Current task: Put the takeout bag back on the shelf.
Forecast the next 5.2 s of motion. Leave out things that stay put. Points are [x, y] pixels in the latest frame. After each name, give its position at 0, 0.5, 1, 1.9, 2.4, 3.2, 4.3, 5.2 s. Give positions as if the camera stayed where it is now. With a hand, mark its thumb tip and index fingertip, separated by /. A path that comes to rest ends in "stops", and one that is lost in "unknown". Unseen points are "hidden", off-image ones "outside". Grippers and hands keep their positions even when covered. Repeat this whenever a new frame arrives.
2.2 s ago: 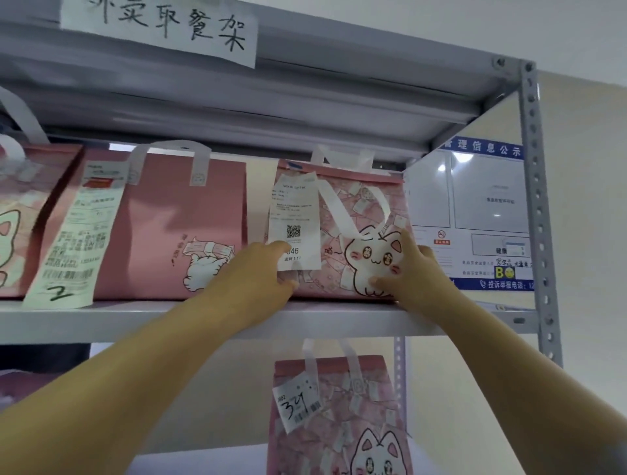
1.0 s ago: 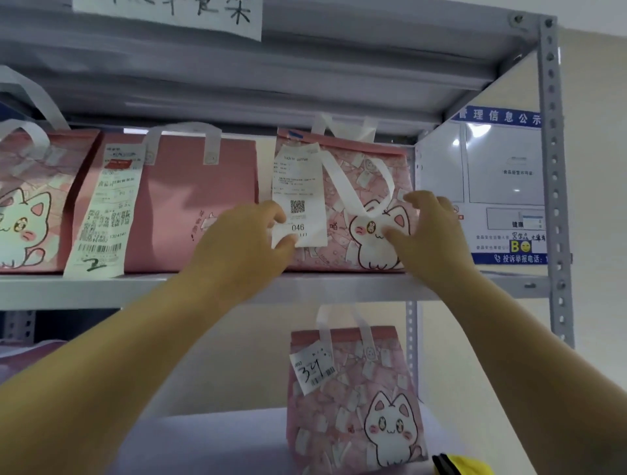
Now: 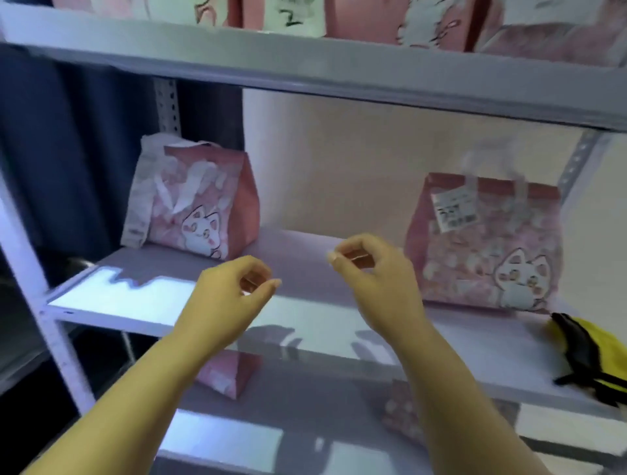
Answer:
pink cat-print bag with long receipt: [196, 201] [196, 201] [195, 200] [221, 224] [208, 220] stops
pink cat-print bag marked 39: [487, 243] [487, 243] [487, 243] [487, 243] [487, 243] [487, 243] [421, 249] [353, 237]
left hand: [278, 282]/[272, 283] [157, 250]/[154, 244] [157, 219]/[145, 205] [151, 219]/[148, 208] [160, 206]/[152, 198] [420, 268]/[418, 264] [364, 266]/[369, 247] [290, 260]/[284, 239]
right hand: [331, 252]/[334, 258] [221, 248]/[234, 240] [227, 206]/[236, 209] [254, 222]/[260, 233] [282, 236]/[278, 234] [523, 273]/[535, 265] [498, 278]/[489, 278] [412, 271]/[403, 263]

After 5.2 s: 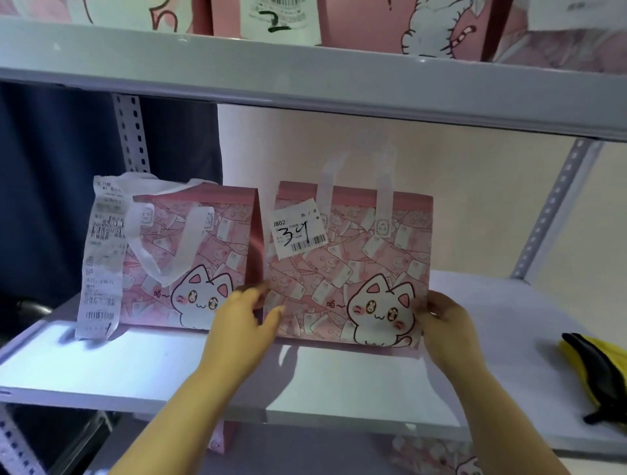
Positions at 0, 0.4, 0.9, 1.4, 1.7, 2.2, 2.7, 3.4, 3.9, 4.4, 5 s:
pink cat-print bag with J8022 label: [436, 457] [436, 457] [436, 457] [436, 457] [436, 457] [436, 457] [436, 457] [462, 447] [402, 444] [325, 419] [313, 403]
plain pink takeout bag: [218, 436] [218, 436] [218, 436] [218, 436] [218, 436] [218, 436] [218, 436] [218, 436] [218, 436] [218, 436] [191, 412]
left hand: [280, 303]/[271, 276] [292, 316]/[289, 298] [413, 369]/[417, 363] [511, 387]/[518, 385] [520, 423]/[530, 422] outside outside [413, 456]/[399, 425] [357, 462]/[353, 449] [252, 462]/[248, 445] [225, 421]/[216, 437]
right hand: [417, 303]/[407, 294] [446, 318]/[448, 311] [537, 386]/[536, 388] outside outside outside outside outside/[516, 470] [454, 460]/[454, 457] [371, 434]/[372, 433] [356, 421]/[354, 413]

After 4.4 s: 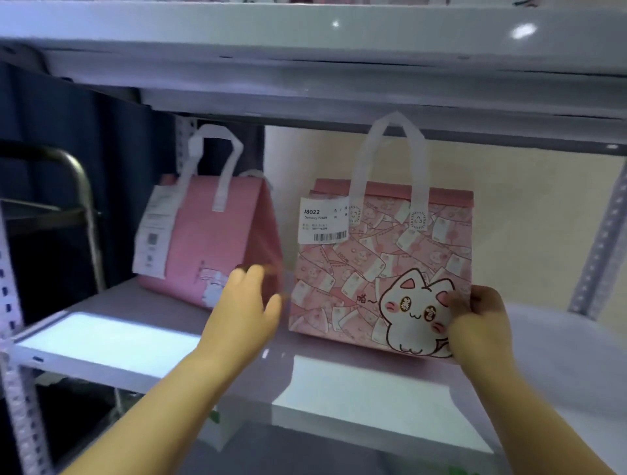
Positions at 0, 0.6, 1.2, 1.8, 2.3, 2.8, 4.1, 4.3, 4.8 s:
pink cat-print bag with J8022 label: [382, 269] [363, 265] [370, 265] [368, 264] [371, 261] [371, 261] hidden hidden hidden
green Mister Pizza bag with barcode label: [223, 423] [223, 423] [223, 423] [223, 423] [223, 423] [223, 423] [223, 423] [147, 400] [161, 430]
left hand: [277, 292]/[273, 272] [245, 262]/[230, 285] [246, 257]/[237, 255] [269, 262]/[259, 262] [293, 292]/[282, 301] [322, 436]/[304, 453] [160, 451]/[153, 441] [163, 438]/[156, 431] [163, 462]/[153, 435]
right hand: [454, 292]/[455, 289] [426, 287]/[422, 284] [438, 286]/[436, 281] [442, 281]/[438, 277] [438, 301]/[462, 286] [413, 438]/[418, 440] [209, 436]/[232, 413] [210, 411]/[222, 399] [236, 451]/[235, 460]

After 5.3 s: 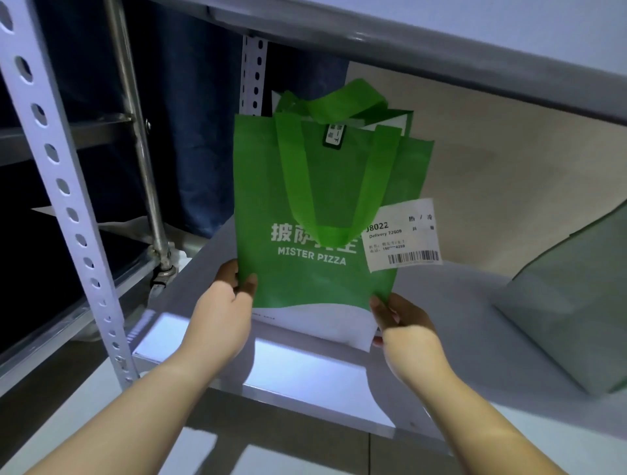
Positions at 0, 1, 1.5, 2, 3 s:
green Mister Pizza bag with barcode label: [325, 233] [378, 263] stops
green Mister Pizza bag marked 14: [576, 299] [576, 299] [576, 299] [565, 286] [484, 282]
left hand: [250, 273]/[254, 264] [462, 368]/[461, 375] outside outside [475, 322]/[493, 302]
right hand: [370, 297]/[366, 300] [567, 363]/[560, 372] outside outside [605, 348]/[609, 344]

